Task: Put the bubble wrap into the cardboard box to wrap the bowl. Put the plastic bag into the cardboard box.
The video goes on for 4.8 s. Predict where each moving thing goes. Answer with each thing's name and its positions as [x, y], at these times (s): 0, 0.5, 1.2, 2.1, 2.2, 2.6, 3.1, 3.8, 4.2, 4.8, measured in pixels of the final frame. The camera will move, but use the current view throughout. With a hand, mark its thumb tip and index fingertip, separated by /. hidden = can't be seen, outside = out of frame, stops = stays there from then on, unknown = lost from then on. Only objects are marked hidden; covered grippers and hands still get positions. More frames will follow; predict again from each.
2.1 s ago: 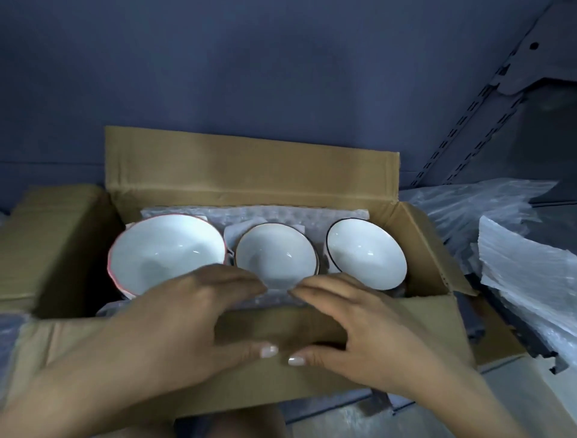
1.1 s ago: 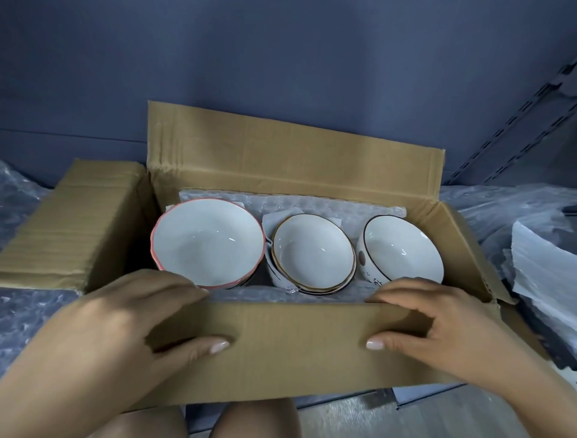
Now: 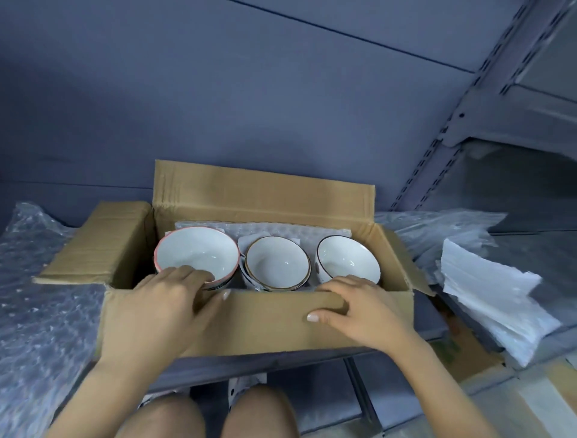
large clear plastic bag: [433, 228] [433, 228] [433, 228] [456, 199] [466, 187] [458, 147] [302, 138] [192, 222] [197, 217] [266, 213]
left hand: [223, 292]/[204, 297] [397, 244]/[378, 233] [373, 231]/[364, 226] [364, 236]/[354, 239] [360, 234]/[355, 236] [365, 215]/[358, 209] [284, 154]/[254, 130] [126, 79]/[172, 92] [66, 38]/[118, 47] [201, 225]/[216, 95]
right hand: [308, 311]/[312, 291] [441, 275]/[445, 246] [418, 233]/[428, 206] [460, 186]/[456, 183] [467, 175]/[464, 172] [481, 138]/[478, 147] [338, 138]/[340, 164] [139, 232]/[199, 152] [181, 214]/[179, 234] [218, 184]/[226, 196]

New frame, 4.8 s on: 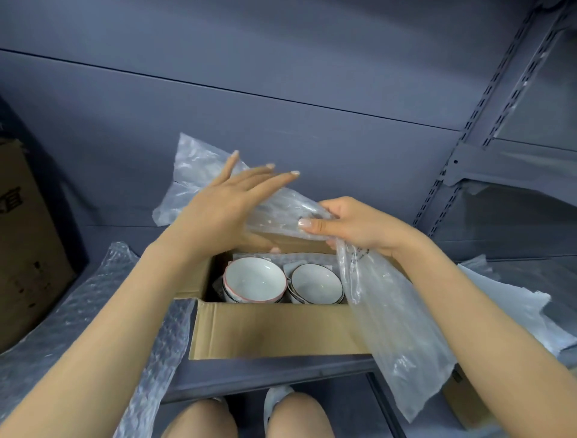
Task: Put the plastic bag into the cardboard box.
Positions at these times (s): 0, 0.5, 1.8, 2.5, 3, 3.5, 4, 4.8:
large clear plastic bag: [329, 239] [302, 266] [252, 192] [269, 196] [267, 224] [273, 226] [279, 245] [288, 231]
left hand: [284, 249]/[293, 170] [292, 187]/[308, 203] [241, 169]/[246, 169] [260, 190]/[267, 200] [304, 246]/[301, 218] [303, 262]/[300, 242] [294, 276]/[295, 264] [274, 241]/[269, 238]
right hand: [296, 222]/[299, 230] [300, 174]/[298, 176] [288, 186]/[264, 192] [267, 193]/[264, 191] [259, 196]/[258, 193] [261, 194]/[256, 185] [266, 185]/[294, 201] [297, 230]/[295, 192]

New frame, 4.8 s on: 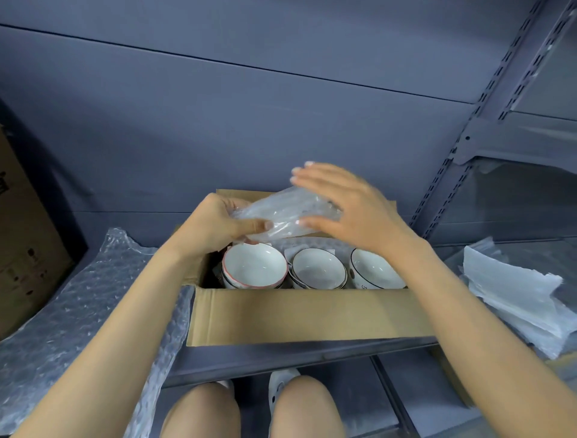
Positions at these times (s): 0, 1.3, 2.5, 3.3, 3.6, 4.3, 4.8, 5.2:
large clear plastic bag: [287, 214] [361, 248] [351, 256] [349, 256] [347, 260] [350, 264] [352, 268] [349, 269]
left hand: [272, 225]/[267, 223] [346, 284]/[340, 258] [343, 283]/[335, 249] [339, 285]/[331, 246] [342, 288]/[330, 248] [343, 288]/[333, 250] [345, 283]/[332, 251] [344, 283]/[331, 253]
right hand: [296, 214]/[293, 173] [359, 242]/[363, 245] [353, 260]/[365, 266] [358, 263]/[355, 245] [351, 267]/[343, 251] [344, 279]/[336, 252] [371, 273]/[361, 250] [350, 278]/[342, 247]

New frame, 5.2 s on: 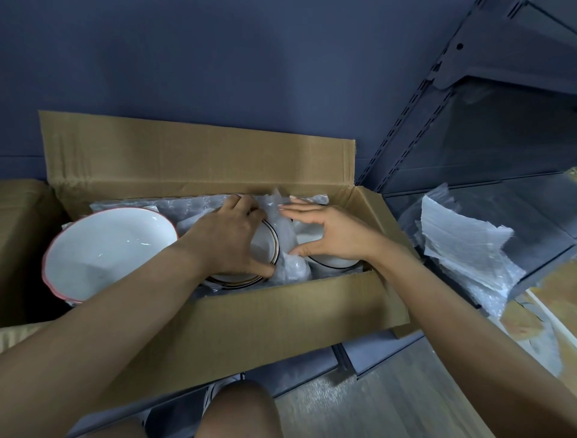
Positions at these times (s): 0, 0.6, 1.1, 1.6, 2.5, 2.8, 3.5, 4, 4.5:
small clear plastic bag: [417, 210] [417, 210] [417, 210] [417, 210] [417, 210] [408, 219] [424, 177] [364, 82] [77, 104]
left hand: [279, 268]/[265, 217] [289, 264]/[270, 216] [289, 272]/[271, 214] [284, 233]/[268, 212] [346, 214]/[331, 203] [343, 213]/[330, 202] [345, 212]/[334, 200] [408, 144]/[376, 65] outside
right hand: [289, 253]/[280, 208] [289, 253]/[269, 215] [289, 266]/[276, 209] [300, 234]/[300, 193] [408, 251]/[402, 221] [401, 233]/[396, 223] [447, 156]/[450, 152] [439, 13]/[437, 6] [96, 96]/[71, 90]

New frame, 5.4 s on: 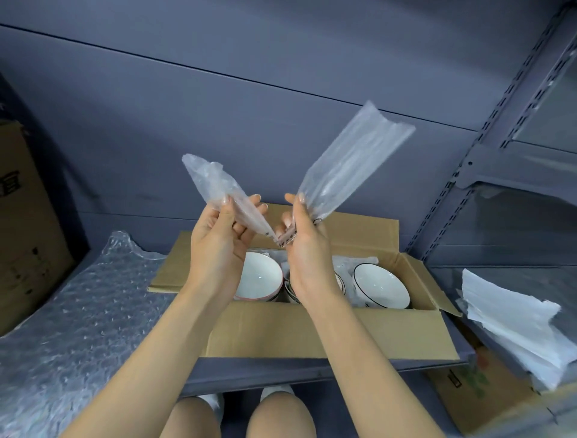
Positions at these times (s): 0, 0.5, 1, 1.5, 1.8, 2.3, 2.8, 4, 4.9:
small clear plastic bag: [293, 217] [275, 196] [262, 213] [271, 253] [268, 235] [283, 225] [270, 215] [305, 248] [283, 264]
left hand: [231, 197]/[247, 195] [265, 201]/[274, 201] [280, 221]/[285, 218] [295, 267]/[287, 266] [279, 222]/[284, 238] [281, 224]/[285, 221] [271, 213]/[269, 209] [279, 293]/[261, 248] [267, 295]/[259, 243]
right hand: [295, 196]/[279, 201] [245, 232]/[252, 264] [252, 257]/[264, 263] [286, 241]/[264, 206] [290, 229]/[304, 226] [291, 205]/[287, 209] [275, 213]/[276, 193] [304, 251]/[302, 248] [286, 269]/[284, 266]

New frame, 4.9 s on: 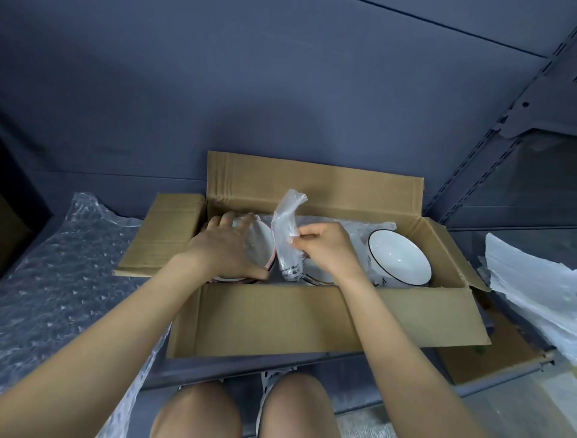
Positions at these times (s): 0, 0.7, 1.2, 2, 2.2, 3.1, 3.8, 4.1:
small clear plastic bag: [287, 235] [283, 244] [281, 251] [285, 256] stops
left hand: [268, 272]/[256, 207] [271, 274]/[254, 209] [274, 278]/[257, 210] [275, 282]/[259, 215] [275, 281]/[260, 215] [286, 279]/[263, 225] [371, 257]/[355, 240] [423, 268]/[406, 247]
right hand: [290, 241]/[287, 237] [283, 249]/[279, 233] [279, 267]/[268, 219] [294, 251]/[287, 228] [282, 267]/[277, 224] [294, 261]/[294, 229] [413, 265]/[413, 239] [481, 280]/[486, 255]

